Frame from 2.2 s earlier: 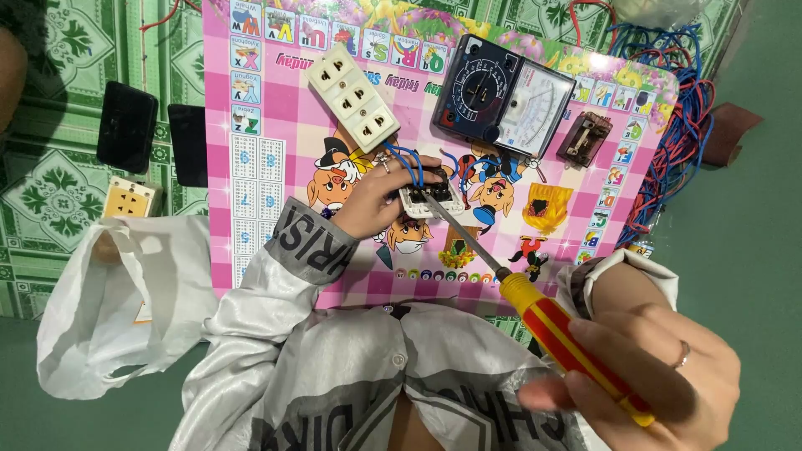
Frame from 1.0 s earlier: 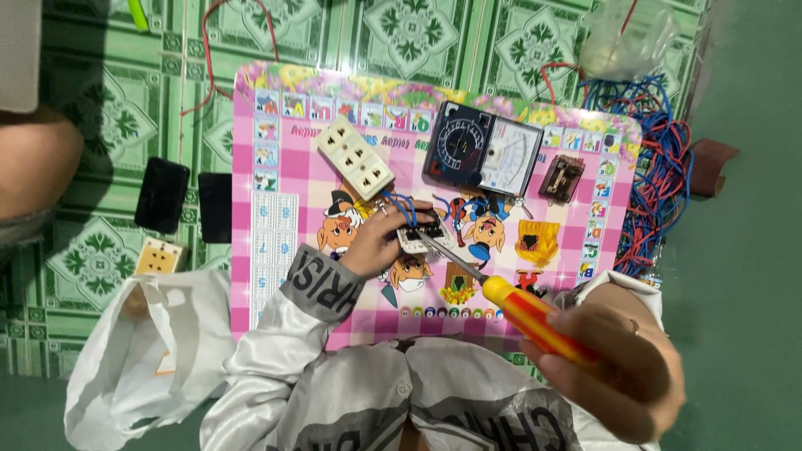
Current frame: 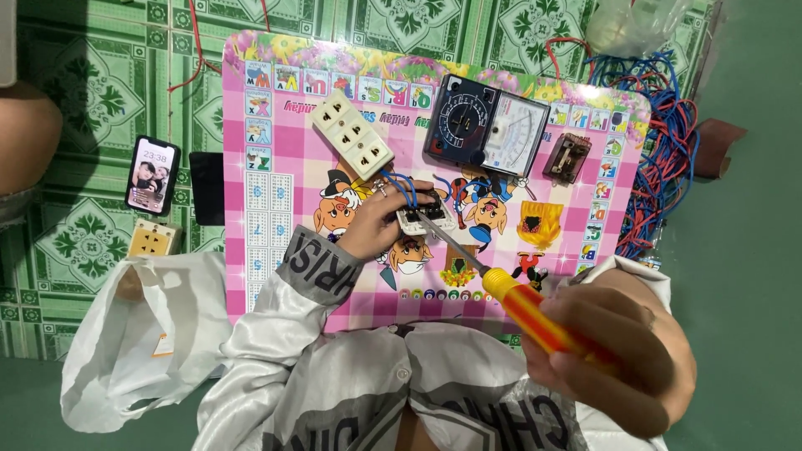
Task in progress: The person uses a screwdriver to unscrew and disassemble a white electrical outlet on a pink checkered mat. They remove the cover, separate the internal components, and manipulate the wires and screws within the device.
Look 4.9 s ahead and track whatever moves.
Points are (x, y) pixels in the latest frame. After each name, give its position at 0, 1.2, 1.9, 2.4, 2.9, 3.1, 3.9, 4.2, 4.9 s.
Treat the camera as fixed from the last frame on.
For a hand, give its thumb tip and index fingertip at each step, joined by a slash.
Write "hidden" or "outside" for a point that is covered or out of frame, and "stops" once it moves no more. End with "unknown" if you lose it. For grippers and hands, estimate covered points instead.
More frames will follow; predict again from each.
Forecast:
red and yellow screwdriver: (509, 293) (462, 263) (514, 212) (522, 189) (480, 112) (536, 101) (500, 241) (482, 249) (452, 251)
opened white outlet with blue wires: (422, 217) (423, 221) (405, 224) (411, 223) (426, 219) stops
left hand: (389, 219)/(432, 201) (412, 215)/(431, 204) (411, 217)/(429, 200) (413, 216)/(428, 201) (410, 213)/(433, 202) (411, 214)/(432, 203) (400, 215)/(434, 201) stops
right hand: (541, 317)/(575, 368) (448, 253)/(451, 240) (432, 220)/(423, 217) (446, 218)/(431, 216) (456, 116)/(463, 108) (488, 102)/(500, 86) (603, 295)/(606, 273) (573, 353)/(568, 315) (532, 359)/(517, 321)

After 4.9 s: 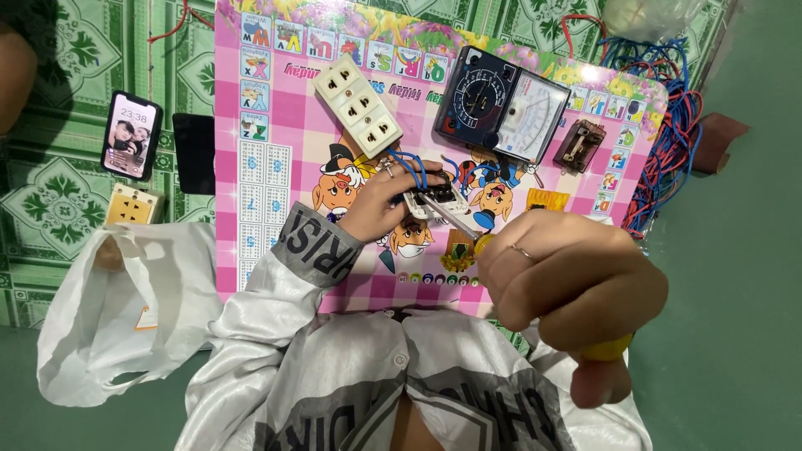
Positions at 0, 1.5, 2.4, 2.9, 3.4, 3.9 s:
red and yellow screwdriver: (489, 251) (493, 274) (481, 265) (476, 285) (494, 268) (508, 269)
opened white outlet with blue wires: (434, 199) (432, 191) (430, 198) (432, 195) (441, 175) (432, 180)
left hand: (399, 197)/(442, 181) (402, 198)/(433, 175) (403, 197)/(431, 178) (396, 199)/(432, 182) (405, 188)/(429, 171) (411, 188)/(430, 165)
right hand: (591, 388)/(556, 332) (491, 324)/(543, 314) (487, 307)/(530, 297) (456, 286)/(513, 319) (503, 285)/(630, 315) (542, 272)/(636, 316)

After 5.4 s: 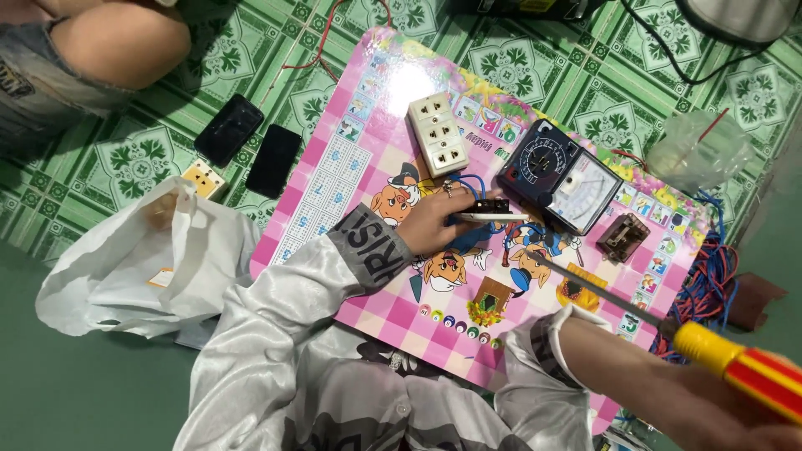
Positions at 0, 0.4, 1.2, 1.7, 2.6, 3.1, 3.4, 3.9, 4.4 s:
red and yellow screwdriver: hidden (614, 310) (695, 378) (624, 302) (633, 270) (632, 285) (612, 289) (627, 293) (603, 304)
opened white outlet with blue wires: (490, 210) (496, 195) (514, 212) (513, 223) (525, 217) (509, 221) stops
left hand: (477, 224)/(482, 208) (487, 210)/(495, 191) (495, 211)/(522, 197) (487, 211)/(517, 206) (493, 212)/(528, 199) (481, 212)/(517, 201) (483, 214)/(520, 204) (498, 217)/(521, 203) (485, 214)/(522, 209)

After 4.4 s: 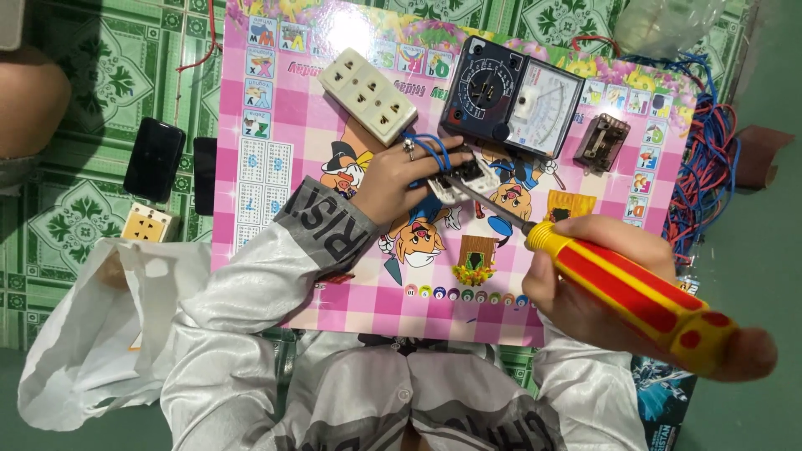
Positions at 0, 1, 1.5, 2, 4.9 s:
red and yellow screwdriver: (570, 254) (558, 287) (591, 269) (557, 295) hidden
opened white outlet with blue wires: (461, 179) (463, 176) (463, 179) (465, 183) (479, 156)
left hand: (432, 172)/(467, 158) (421, 174)/(465, 155) (424, 174)/(467, 158) (430, 175)/(468, 161) (458, 176)/(468, 143)
right hand: (540, 251)/(562, 236) (589, 337)/(585, 299) (604, 284)/(681, 296) (561, 344)/(626, 372) unknown

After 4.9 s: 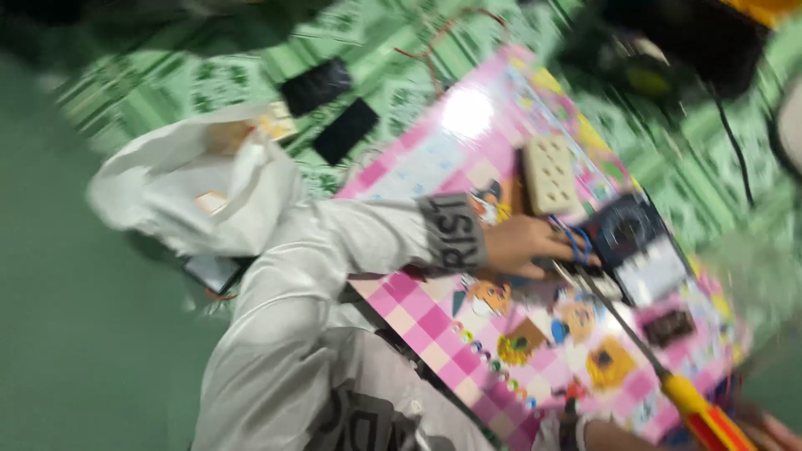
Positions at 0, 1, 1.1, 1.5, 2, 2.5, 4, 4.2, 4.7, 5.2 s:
red and yellow screwdriver: hidden (676, 416) (690, 413) (698, 408) (709, 410) (683, 416) (676, 411) (688, 412) (658, 418) (660, 419)
opened white outlet with blue wires: (589, 278) (571, 280) (570, 282) (571, 291) (573, 287) stops
left hand: (558, 279)/(589, 263) (534, 266)/(583, 265) (535, 266)/(583, 267) (540, 273)/(585, 279) (542, 272)/(587, 272) (541, 268)/(584, 272) stops

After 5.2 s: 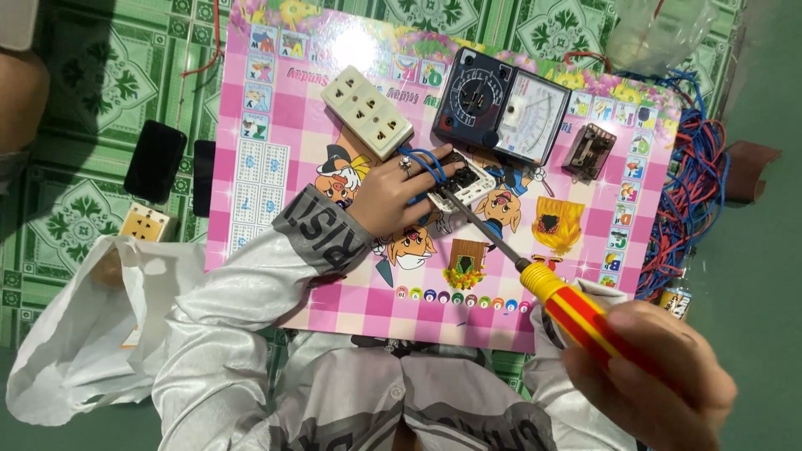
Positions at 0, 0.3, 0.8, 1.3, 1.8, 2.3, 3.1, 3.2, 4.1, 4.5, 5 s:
red and yellow screwdriver: (551, 291) (556, 287) (549, 291) (565, 275) (567, 276) (563, 282) (563, 281) (560, 282) (558, 281) (572, 277) (572, 281)
right hand: (564, 366)/(633, 358) (598, 335)/(644, 338) (567, 372)/(661, 361) (584, 321)/(693, 347) (602, 337)/(692, 329) (579, 317)/(692, 329) (577, 312)/(694, 343) (558, 313)/(683, 342) (577, 334)/(682, 351) (618, 319)/(684, 332) (594, 320)/(705, 345)

